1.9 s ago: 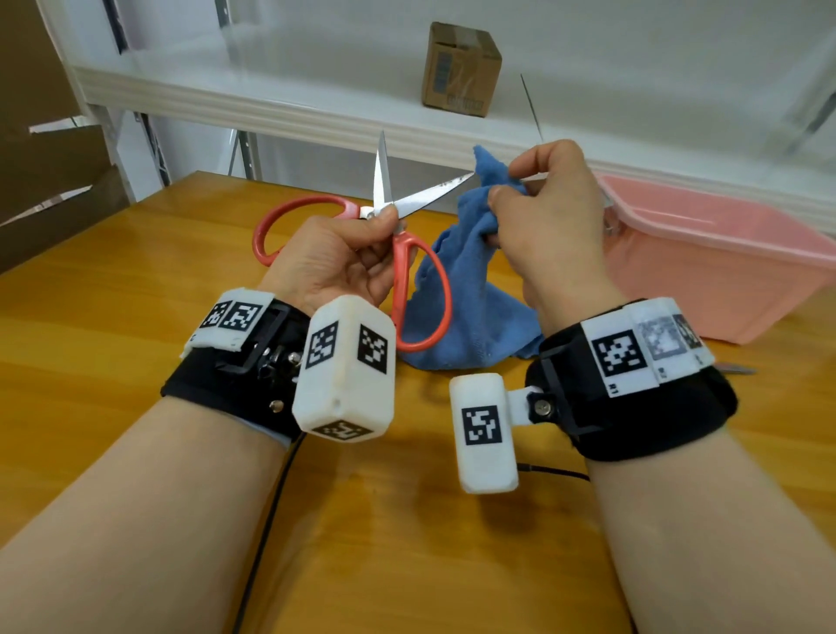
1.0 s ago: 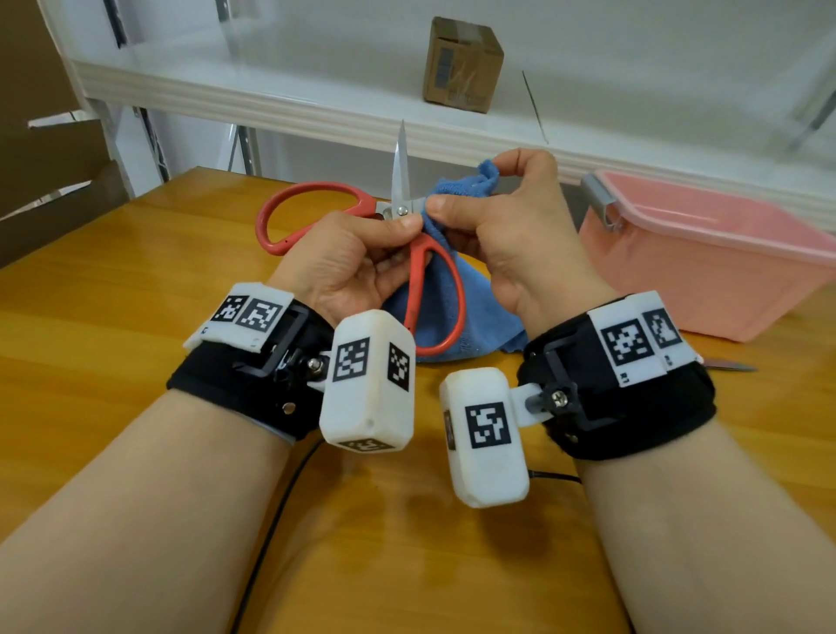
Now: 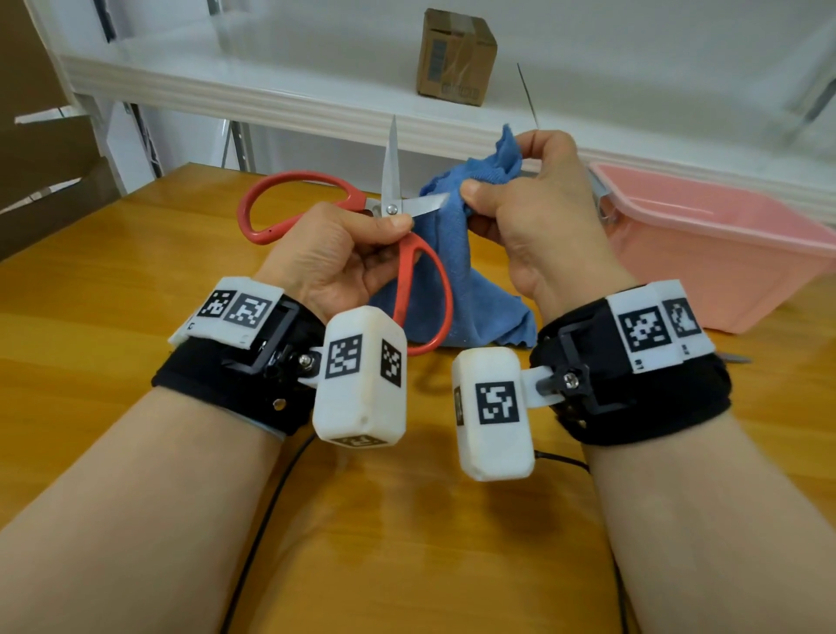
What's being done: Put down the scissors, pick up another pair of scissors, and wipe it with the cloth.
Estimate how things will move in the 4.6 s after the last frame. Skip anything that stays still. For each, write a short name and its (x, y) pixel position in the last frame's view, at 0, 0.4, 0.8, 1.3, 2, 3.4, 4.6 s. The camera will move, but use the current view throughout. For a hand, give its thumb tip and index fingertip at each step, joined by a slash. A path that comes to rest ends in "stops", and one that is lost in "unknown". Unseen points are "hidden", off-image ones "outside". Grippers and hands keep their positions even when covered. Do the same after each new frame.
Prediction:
red-handled scissors: (391, 212) (372, 207) (369, 206) (394, 219) (395, 228) (362, 205) (399, 228)
blue cloth: (464, 261) (463, 255) (458, 263) (462, 280) (461, 279) (455, 280) (468, 293)
left hand: (410, 225)/(411, 219) (397, 214)/(388, 206) (390, 210)/(373, 199) (415, 232)/(421, 226) (410, 240)/(416, 236) (381, 214)/(378, 203) (414, 256)/(420, 240)
right hand: (463, 191)/(500, 146) (499, 180)/(531, 148) (465, 190)/(488, 159) (422, 206)/(461, 163) (450, 208)/(472, 184) (456, 216)/(474, 193) (470, 206)/(465, 188)

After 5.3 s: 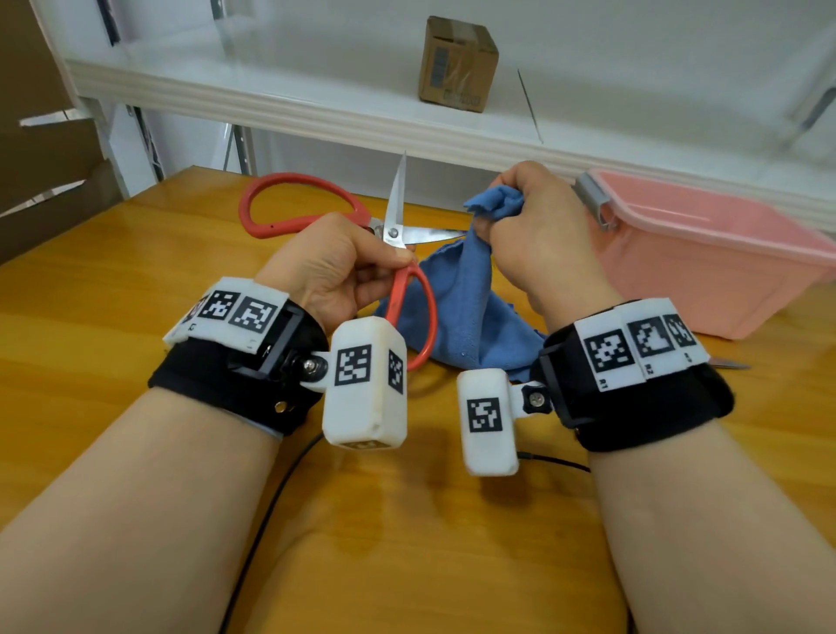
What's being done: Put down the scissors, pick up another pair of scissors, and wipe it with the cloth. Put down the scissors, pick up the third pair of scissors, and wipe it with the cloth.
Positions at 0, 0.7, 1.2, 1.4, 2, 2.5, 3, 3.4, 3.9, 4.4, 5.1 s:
red-handled scissors: (391, 235) (402, 241) (370, 213) (383, 212) (444, 180) (442, 172) (402, 173) (455, 197) (679, 189) (706, 331) (668, 360)
blue cloth: (468, 294) (473, 305) (486, 308) (475, 320) (496, 309) (492, 304) (480, 339) (468, 326) stops
left hand: (407, 262)/(409, 249) (412, 270)/(419, 257) (393, 238)/(392, 228) (404, 233)/(405, 223) (367, 208)/(362, 181) (405, 216)/(432, 215) (368, 195)/(397, 206) (409, 214)/(434, 221) (438, 212)/(465, 226) (449, 229)/(472, 236) (444, 230)/(467, 235)
right hand: (484, 220)/(484, 199) (430, 250)/(434, 224) (463, 247)/(461, 229) (420, 265)/(405, 247) (456, 223)/(457, 215) (459, 205)/(460, 202) (411, 249)/(436, 281) (445, 180)/(445, 212) (657, 189)/(667, 193) (687, 315)/(693, 321) (688, 343)/(682, 334)

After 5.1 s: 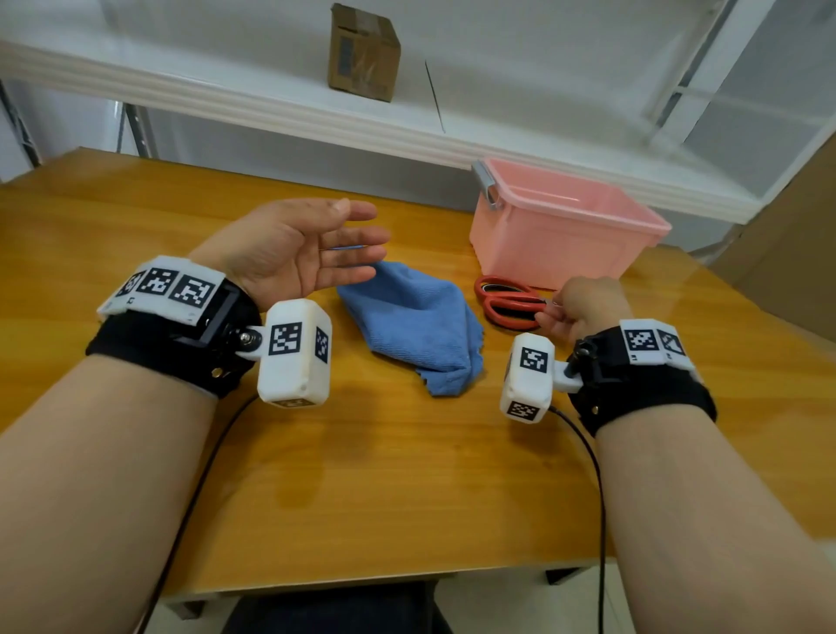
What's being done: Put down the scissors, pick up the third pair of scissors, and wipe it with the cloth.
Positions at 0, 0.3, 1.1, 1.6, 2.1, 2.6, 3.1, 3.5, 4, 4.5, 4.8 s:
red-handled scissors: (530, 306) (520, 289) stops
blue cloth: (418, 322) (418, 322) (418, 322) (418, 322) (418, 322) (418, 322) (418, 322) (418, 322) (418, 322) (364, 217) (349, 257)
black-handled scissors: hidden hidden (243, 282) (297, 208) (358, 177) (315, 171) (293, 174) (239, 173) (236, 173) (206, 162) (209, 164)
left hand: (350, 208)/(374, 213) (345, 205)/(369, 211) (161, 172)/(176, 177) (218, 172)/(229, 179) (304, 206)/(331, 231) (264, 180)/(273, 185) (288, 187)/(293, 174) (262, 188)/(249, 165) (257, 187)/(243, 163) (230, 177)/(210, 146) (234, 179)/(214, 145)
right hand: (559, 299)/(557, 293) (537, 263)/(527, 265) (257, 298)/(281, 292) (333, 230)/(330, 246) (376, 208)/(374, 197) (349, 200)/(341, 190) (333, 205)/(323, 193) (362, 210)/(356, 200) (363, 230)/(371, 229) (378, 176)/(388, 153) (342, 286)/(355, 273)

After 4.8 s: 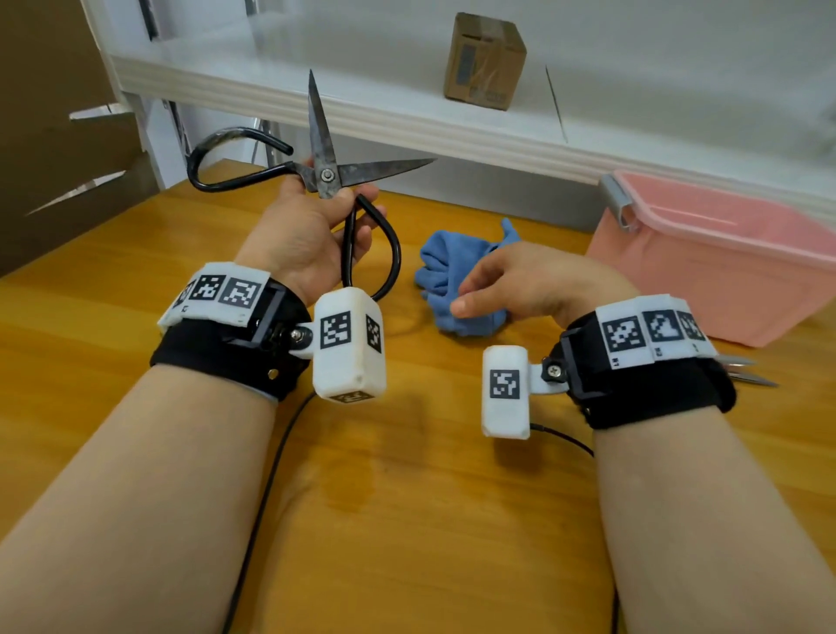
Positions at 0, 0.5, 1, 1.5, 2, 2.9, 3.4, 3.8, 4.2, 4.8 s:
blue cloth: (457, 277) (457, 277) (465, 250) (461, 256) (466, 260) (451, 268) (449, 270) (449, 270) (456, 273) (468, 277)
black-handled scissors: (327, 178) (354, 188) (370, 199) (390, 202) (400, 208) (411, 219) (414, 221) (412, 217) (427, 221) (434, 225)
left hand: (348, 192)/(333, 158) (372, 204)/(364, 179) (388, 217)/(387, 201) (408, 228)/(401, 206) (418, 234)/(411, 209) (430, 249)/(429, 226) (430, 241)/(442, 221) (419, 234)/(437, 224) (431, 241)/(451, 222) (441, 247)/(460, 228)
right hand: (442, 310)/(456, 295) (440, 317)/(421, 289) (485, 222)/(476, 206) (442, 221)/(442, 211) (447, 208)/(460, 204) (430, 212)/(438, 208) (436, 209)/(443, 211) (434, 216)/(431, 210) (447, 206)/(447, 206) (453, 207)/(447, 208)

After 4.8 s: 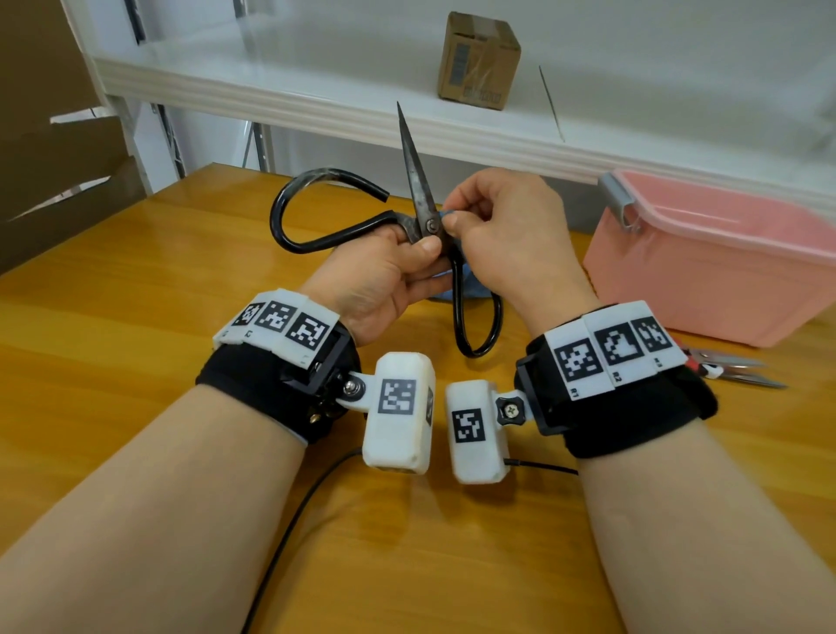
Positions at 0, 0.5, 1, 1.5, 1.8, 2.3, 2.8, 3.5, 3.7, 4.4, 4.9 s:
blue cloth: (468, 281) (474, 270) (470, 262) (464, 263) (466, 268) (456, 281) (461, 286) (467, 277) (465, 278) (467, 266) (473, 255)
black-handled scissors: (430, 227) (426, 219) (410, 215) (402, 212) (403, 210) (415, 225) (416, 230) (417, 223) (410, 216) (403, 209) (398, 205)
left hand: (438, 250)/(457, 230) (432, 239)/(450, 223) (421, 217)/(446, 215) (416, 215)/(436, 211) (418, 215)/(443, 214) (427, 233)/(442, 232) (428, 238)/(442, 234) (431, 229)/(446, 230) (424, 222)/(445, 221) (420, 216)/(440, 213) (411, 212)/(430, 208)
right hand: (450, 208)/(443, 209) (461, 194)/(470, 174) (478, 163)/(475, 164) (465, 176)/(454, 166) (453, 175)/(440, 171) (450, 199)/(437, 200) (447, 206)/(432, 211) (468, 189)/(454, 188) (446, 188)/(436, 188) (446, 185)/(448, 157) (464, 164)/(457, 161)

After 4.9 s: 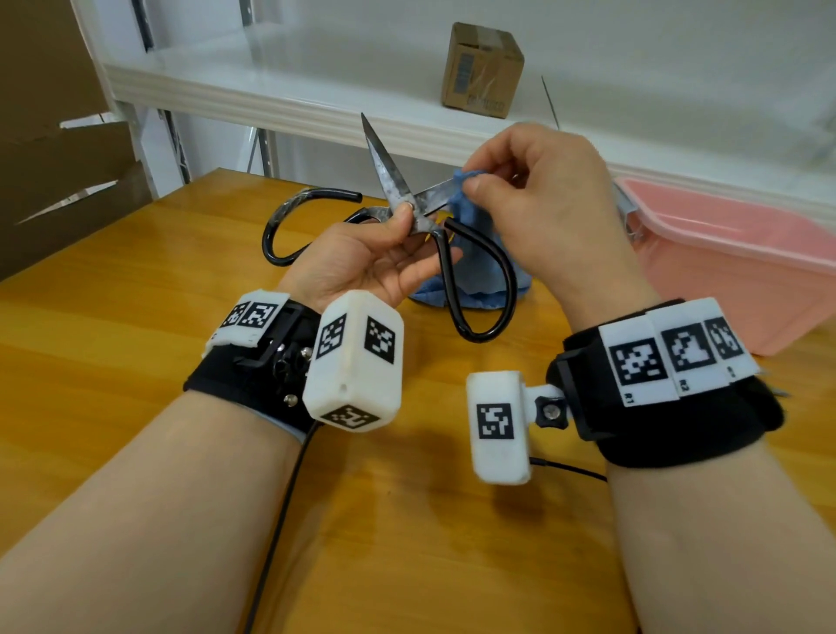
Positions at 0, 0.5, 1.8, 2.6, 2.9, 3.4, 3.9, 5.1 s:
blue cloth: (478, 261) (475, 255) (470, 292) (468, 297) (475, 289) (468, 284) (476, 264) (464, 296)
black-handled scissors: (405, 212) (398, 209) (423, 221) (425, 228) (432, 235) (420, 220) (402, 204) (412, 217)
left hand: (418, 218)/(437, 215) (411, 214)/(417, 213) (435, 228)/(453, 225) (436, 240)/(450, 234) (444, 243)/(450, 240) (433, 228)/(450, 226) (417, 212)/(430, 210) (427, 226)/(440, 221)
right hand: (470, 172)/(464, 169) (501, 177)/(496, 160) (463, 192)/(452, 187) (456, 205)/(445, 202) (481, 200)/(471, 197) (459, 190)/(453, 184) (487, 156)/(478, 155) (453, 191)/(450, 182)

